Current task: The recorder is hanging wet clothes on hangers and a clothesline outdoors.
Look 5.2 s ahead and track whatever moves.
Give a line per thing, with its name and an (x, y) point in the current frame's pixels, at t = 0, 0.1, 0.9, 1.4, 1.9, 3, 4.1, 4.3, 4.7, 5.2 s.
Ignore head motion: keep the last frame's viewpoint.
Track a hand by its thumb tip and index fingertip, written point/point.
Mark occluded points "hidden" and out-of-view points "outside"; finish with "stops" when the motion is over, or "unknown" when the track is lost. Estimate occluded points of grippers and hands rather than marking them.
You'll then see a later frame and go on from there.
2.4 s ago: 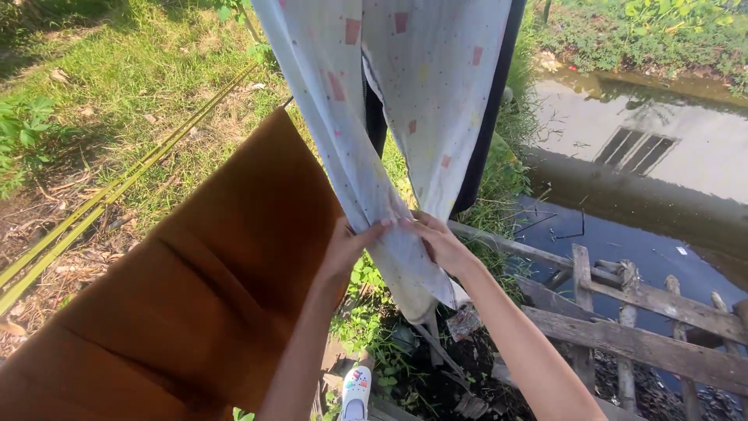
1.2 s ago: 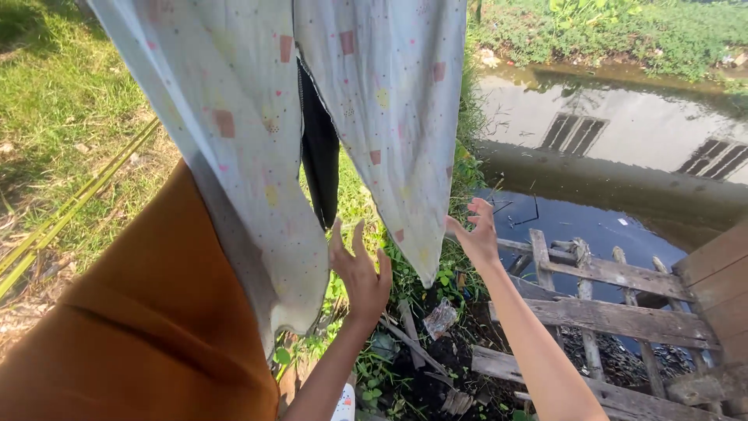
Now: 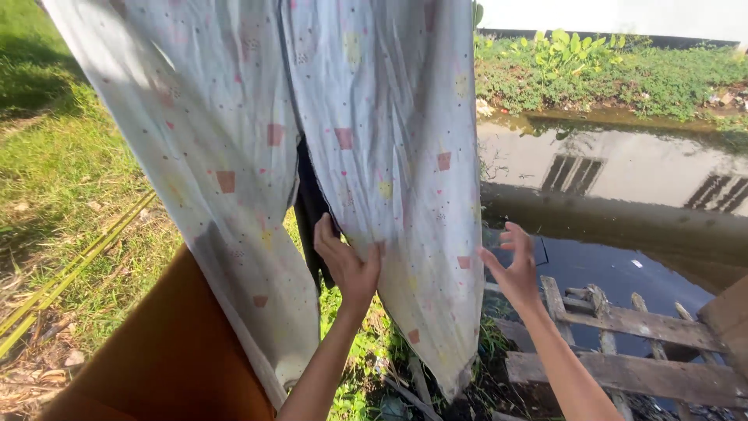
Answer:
white patterned pants: (310, 99) (319, 109) (318, 91) (317, 87) (312, 72) (322, 51) (355, 84) (351, 106) (350, 79) (365, 98)
left hand: (371, 237)/(327, 218) (349, 211)/(294, 186) outside outside outside outside outside outside (276, 128)/(252, 119) (233, 142)/(229, 139)
right hand: (480, 250)/(507, 222) (489, 208)/(517, 182) outside outside outside outside outside outside (450, 133)/(465, 128) (483, 156)/(496, 154)

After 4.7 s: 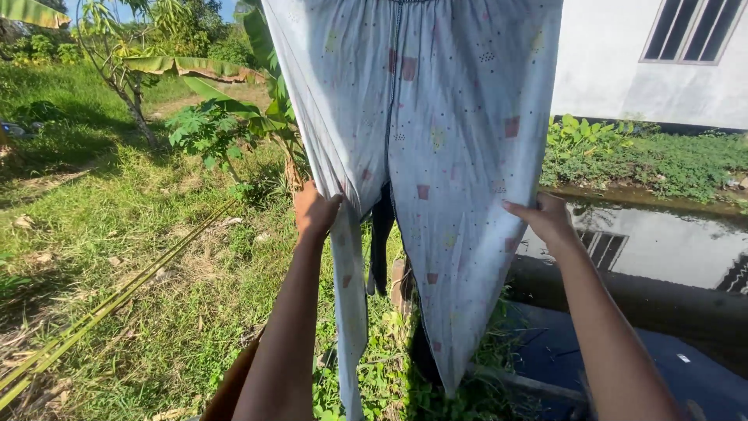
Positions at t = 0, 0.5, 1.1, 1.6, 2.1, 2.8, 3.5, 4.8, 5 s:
white patterned pants: (409, 158) (424, 177) (431, 201) (439, 212) (445, 233) (376, 311) (374, 298) (400, 203) (399, 200)
left hand: (341, 198)/(318, 189) (305, 209)/(300, 206) (342, 322)/(337, 320) (332, 356)/(329, 355) (377, 374)/(380, 373) outside outside (343, 344)/(344, 343) (341, 345)/(330, 339)
right hand: (506, 207)/(518, 204) (540, 230)/(551, 229) (539, 304)/(545, 305) (531, 354)/(534, 353) (462, 362)/(474, 352) outside/(430, 419) outside (444, 328)/(446, 326) (469, 300)/(485, 291)

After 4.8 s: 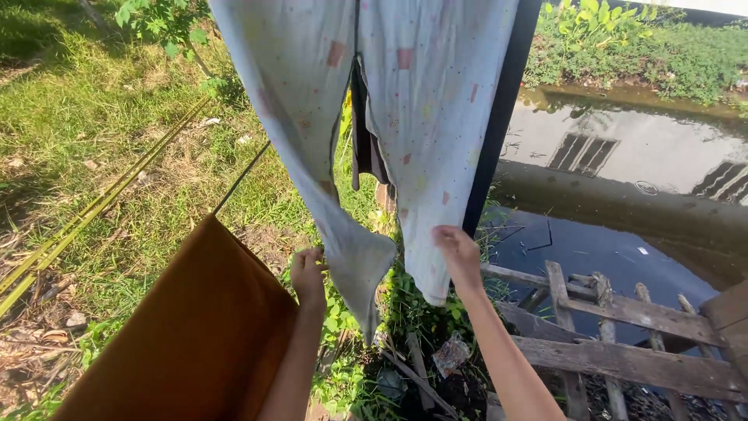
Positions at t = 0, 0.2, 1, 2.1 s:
white patterned pants: (386, 82) (384, 76) (400, 68) (426, 130)
left hand: (320, 251)/(322, 250) (316, 254)/(303, 247) (366, 211)/(357, 190) (417, 292)/(407, 262)
right hand: (431, 237)/(433, 234) (461, 207)/(480, 196) (470, 170)/(484, 151) (514, 272)/(509, 262)

